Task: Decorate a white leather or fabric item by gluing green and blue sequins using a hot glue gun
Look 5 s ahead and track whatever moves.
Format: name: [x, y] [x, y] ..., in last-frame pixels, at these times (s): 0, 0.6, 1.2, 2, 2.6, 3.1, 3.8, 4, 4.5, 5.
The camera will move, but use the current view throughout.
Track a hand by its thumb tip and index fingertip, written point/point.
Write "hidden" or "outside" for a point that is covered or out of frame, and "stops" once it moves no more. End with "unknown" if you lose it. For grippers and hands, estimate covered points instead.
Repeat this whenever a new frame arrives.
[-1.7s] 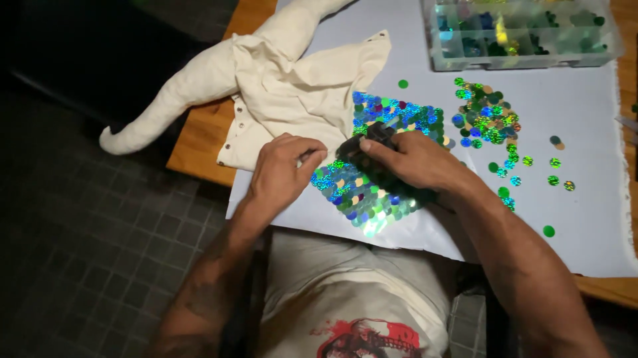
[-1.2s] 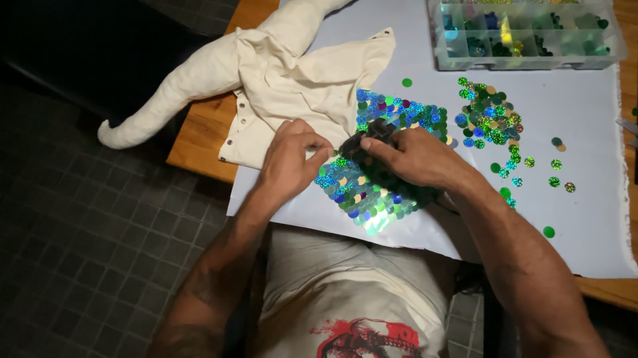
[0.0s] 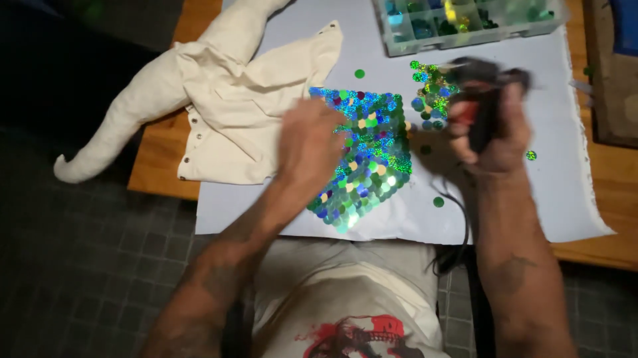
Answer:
black hot glue gun: [488, 87] outside outside outside [401, 133] [317, 143] [334, 128] [354, 117] [400, 101] [581, 94]
left hand: [343, 128]/[345, 123] [460, 147]/[480, 143] [471, 141]/[472, 146] [459, 175]/[461, 173] [295, 159]/[293, 158] [280, 164]/[283, 161] [286, 163]/[288, 162] [291, 165]/[290, 161] [292, 168]/[282, 156] [304, 139]/[307, 136]
right hand: [515, 92]/[469, 84] outside outside/[621, 144] outside/[607, 142] [401, 142]/[385, 145] [301, 146]/[339, 173] [332, 127]/[351, 161] [353, 121]/[370, 160] [416, 102]/[384, 134] [624, 100]/[548, 115]

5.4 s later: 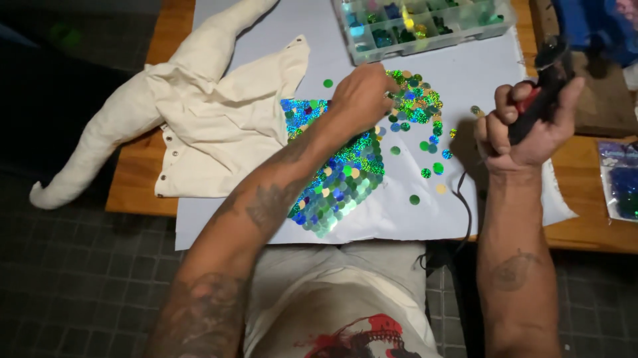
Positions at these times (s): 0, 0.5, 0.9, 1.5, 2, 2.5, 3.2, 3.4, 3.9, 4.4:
black hot glue gun: [548, 82] [536, 83] [371, 129] [278, 153] [277, 153] [313, 124] [342, 168] [328, 191] [333, 180] [350, 168]
dark green sequin: hidden hidden [267, 138] [253, 180] [257, 179] hidden hidden hidden hidden hidden
left hand: [388, 100]/[398, 88] [387, 97]/[395, 103] [265, 142]/[265, 136] [245, 179]/[248, 178] [248, 178]/[251, 176] [258, 177]/[258, 175] [232, 186]/[233, 164] [225, 183]/[224, 173] [190, 169]/[194, 174] [181, 199]/[192, 186]
right hand: [577, 87]/[516, 95] [570, 88]/[506, 104] [372, 133]/[368, 143] [265, 160]/[303, 180] [262, 160]/[302, 181] [310, 127]/[332, 167] [330, 191]/[324, 183] [325, 204]/[316, 199] [327, 203]/[312, 200] [350, 189]/[326, 184]

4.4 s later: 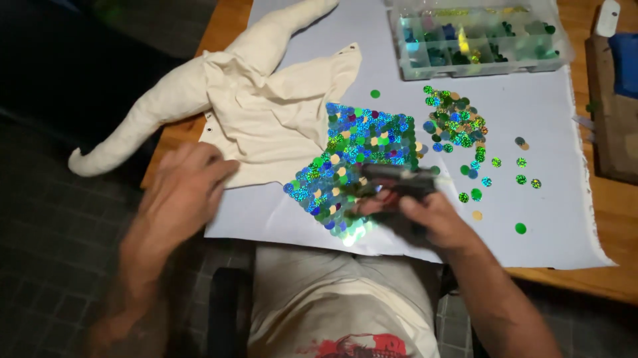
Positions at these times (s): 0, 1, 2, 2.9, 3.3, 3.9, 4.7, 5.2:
black hot glue gun: [401, 181] [565, 94] [564, 92] [502, 108] [333, 159] [308, 161] [355, 139] [393, 125]
dark green sequin: hidden hidden hidden [366, 131] [280, 181] [282, 182] [288, 183] hidden
left hand: [222, 186]/[233, 175] [445, 123]/[407, 129] [444, 134]/[453, 127] [374, 140]/[370, 126] [275, 181]/[276, 177] [275, 182]/[276, 182] [284, 185]/[270, 172] [270, 176]/[269, 175]
right hand: [399, 202]/[372, 194] [561, 104]/[534, 104] [560, 103]/[531, 99] [508, 114]/[471, 124] [327, 170]/[356, 193] [300, 164]/[330, 191] [348, 146]/[366, 184] [398, 124]/[374, 154]

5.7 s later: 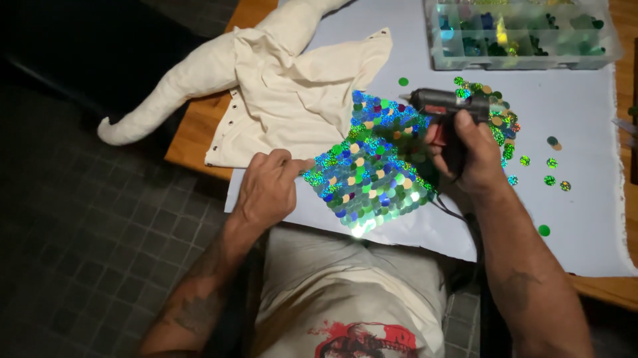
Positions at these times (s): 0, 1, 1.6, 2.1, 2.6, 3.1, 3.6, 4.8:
black hot glue gun: [451, 105] [596, 88] [598, 86] [583, 87] [581, 89] [578, 89] [576, 91] [360, 142]
left hand: [288, 172]/[310, 161] [405, 79]/[410, 76] [474, 108]/[463, 118] [473, 120]/[474, 111] [465, 115]/[467, 108] [474, 126]/[479, 109] [496, 112]/[494, 115] [293, 151]/[294, 145]
right hand: [464, 113]/[426, 134] [617, 96]/[560, 110] [616, 96]/[557, 110] [607, 97]/[546, 106] [603, 97]/[542, 107] [602, 98]/[540, 108] [598, 99]/[538, 110] [350, 151]/[372, 180]

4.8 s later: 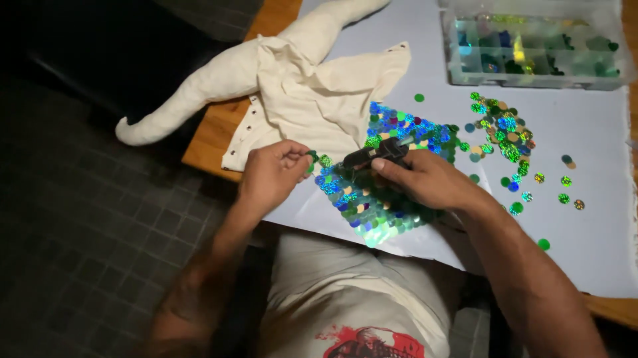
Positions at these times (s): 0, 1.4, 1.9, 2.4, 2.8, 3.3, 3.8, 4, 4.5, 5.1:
black hot glue gun: [379, 153] [335, 150] [345, 149] [369, 153] [375, 155] [391, 149] [471, 121] [473, 124] [478, 127] [479, 130]
green sequin: [312, 156] [290, 185] [293, 184] [288, 181] [304, 170] [315, 173] stops
left hand: [309, 159]/[310, 152] [277, 179]/[288, 178] [296, 191]/[293, 180] [301, 179]/[297, 177] [317, 170]/[319, 167] [310, 164]/[310, 159] [294, 182]/[315, 172] [292, 184]/[313, 172] [293, 177]/[312, 169] [276, 175]/[293, 176]
right hand: [370, 162]/[389, 191] [326, 158]/[356, 190] [337, 155]/[356, 185] [358, 161]/[380, 190] [367, 161]/[389, 192] [389, 155]/[384, 187] [484, 125]/[450, 147] [486, 129]/[451, 152] [494, 132]/[455, 154] [495, 137]/[456, 155]

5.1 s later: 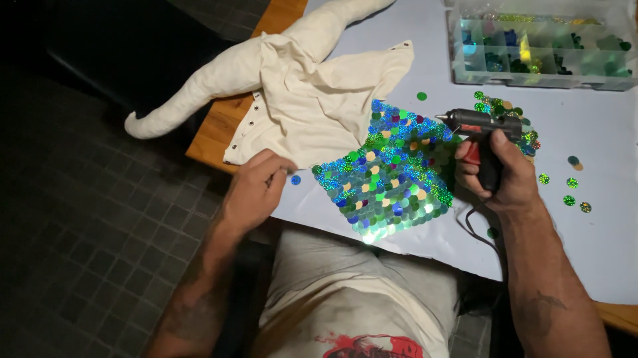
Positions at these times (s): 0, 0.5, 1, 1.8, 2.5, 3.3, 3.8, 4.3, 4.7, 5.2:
black hot glue gun: [482, 127] [483, 128] [528, 120] [633, 119] [628, 114] [474, 157] [457, 157] [501, 135] [549, 123] [524, 133]
left hand: [279, 169]/[295, 170] [299, 206]/[298, 181] [300, 200]/[300, 203] [518, 149]/[540, 135] [472, 135]/[483, 125] [345, 140]/[342, 141] [290, 143]/[287, 144] [373, 139]/[373, 134] [384, 139]/[383, 139] [358, 109]/[360, 109]
right hand: [498, 134]/[458, 153] [500, 134]/[460, 154] [551, 126]/[500, 140] outside/[595, 127] outside/[589, 125] [464, 175]/[446, 166] [442, 176]/[427, 166] [492, 149]/[472, 138] [547, 141]/[513, 139] [522, 148]/[493, 146]

